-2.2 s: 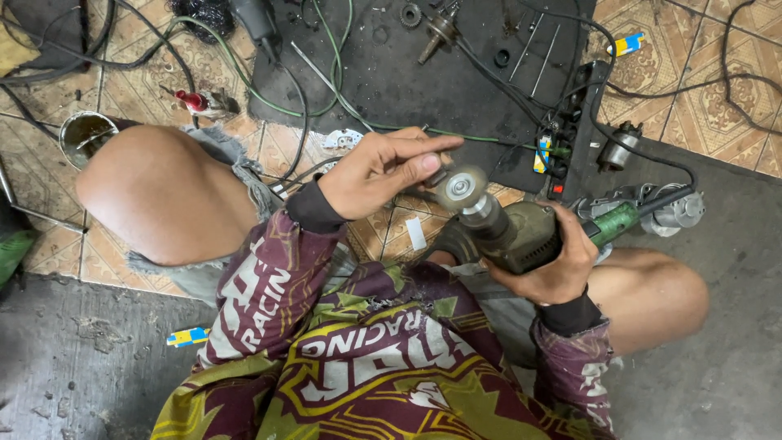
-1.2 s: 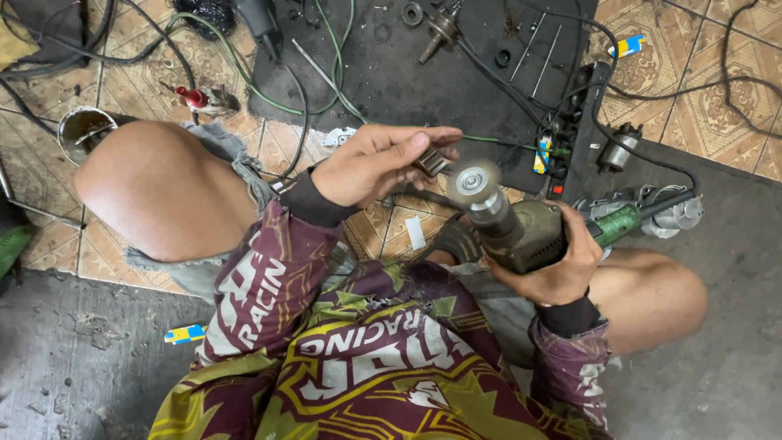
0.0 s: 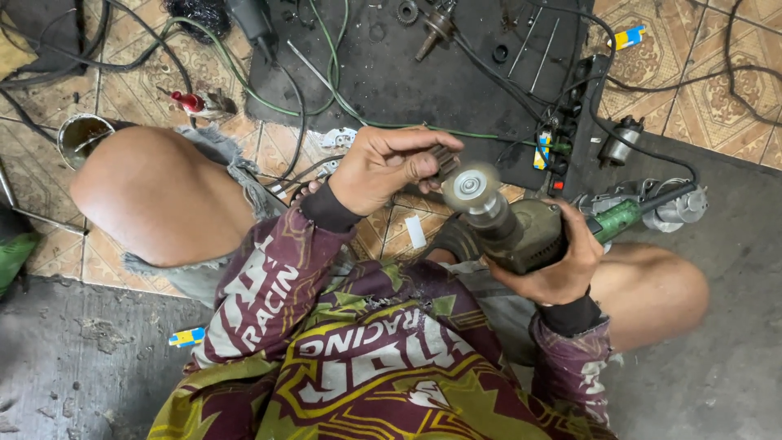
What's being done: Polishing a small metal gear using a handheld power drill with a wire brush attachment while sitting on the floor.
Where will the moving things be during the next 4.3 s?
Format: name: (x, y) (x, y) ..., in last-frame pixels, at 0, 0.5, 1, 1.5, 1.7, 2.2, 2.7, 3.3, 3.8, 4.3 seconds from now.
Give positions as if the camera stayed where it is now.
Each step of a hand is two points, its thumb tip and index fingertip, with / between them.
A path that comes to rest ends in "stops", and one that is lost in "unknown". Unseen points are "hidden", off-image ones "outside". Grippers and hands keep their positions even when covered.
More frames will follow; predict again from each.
left hand: (438, 161)/(453, 142) (440, 169)/(457, 141) (439, 175)/(458, 134) (441, 179)/(455, 151) (440, 182)/(455, 154) (438, 182)/(455, 156) (436, 182)/(455, 146) (438, 181)/(452, 157) stops

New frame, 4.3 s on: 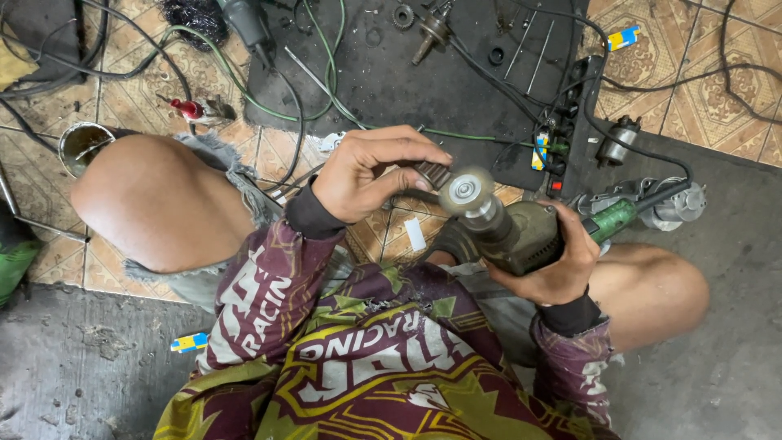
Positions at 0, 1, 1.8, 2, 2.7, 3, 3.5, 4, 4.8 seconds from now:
small metal gear: (433, 174) (433, 173) (421, 156) (434, 163) (438, 169) stops
left hand: (431, 184)/(446, 160) (430, 184)/(445, 160) (424, 168)/(433, 140) (431, 178)/(441, 150) (438, 183)/(448, 156) (436, 184)/(446, 157) (437, 184)/(447, 159) (436, 183)/(444, 154) (438, 180)/(446, 152)

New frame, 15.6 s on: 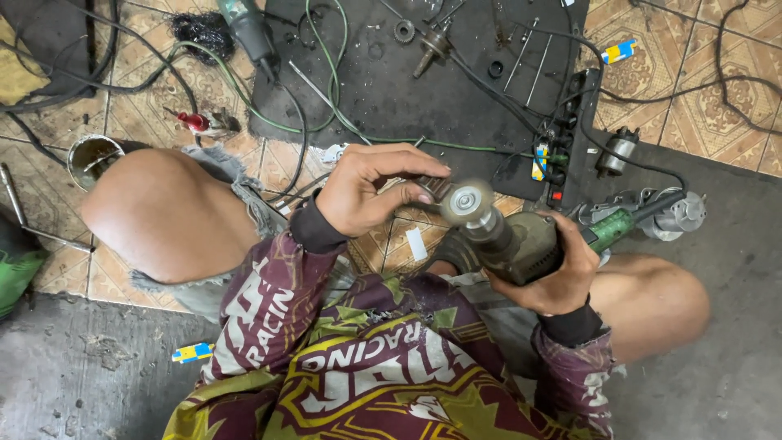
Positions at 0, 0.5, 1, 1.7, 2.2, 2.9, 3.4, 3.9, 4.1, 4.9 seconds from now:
small metal gear: (434, 188) (436, 184) (436, 186) (438, 188) (441, 183) (445, 180) stops
left hand: (435, 195)/(445, 174) (434, 193)/(447, 174) (433, 193)/(446, 174) (434, 196)/(447, 175) (438, 192)/(452, 171) (446, 191)/(453, 158) (448, 191)/(455, 167) (447, 188)/(453, 165) stops

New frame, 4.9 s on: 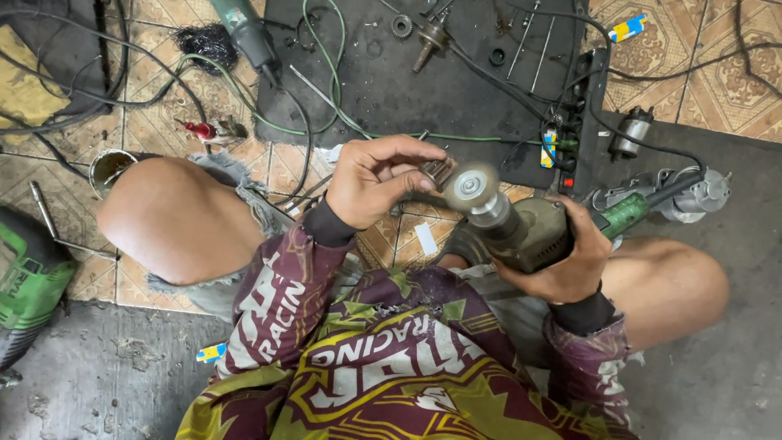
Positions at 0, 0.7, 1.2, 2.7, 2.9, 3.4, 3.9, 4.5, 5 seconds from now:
left hand: (438, 183)/(439, 154) (437, 176)/(443, 146) (418, 162)/(434, 140) (431, 185)/(436, 148) (430, 182)/(433, 128) (432, 185)/(435, 135) (430, 184)/(435, 145) stops

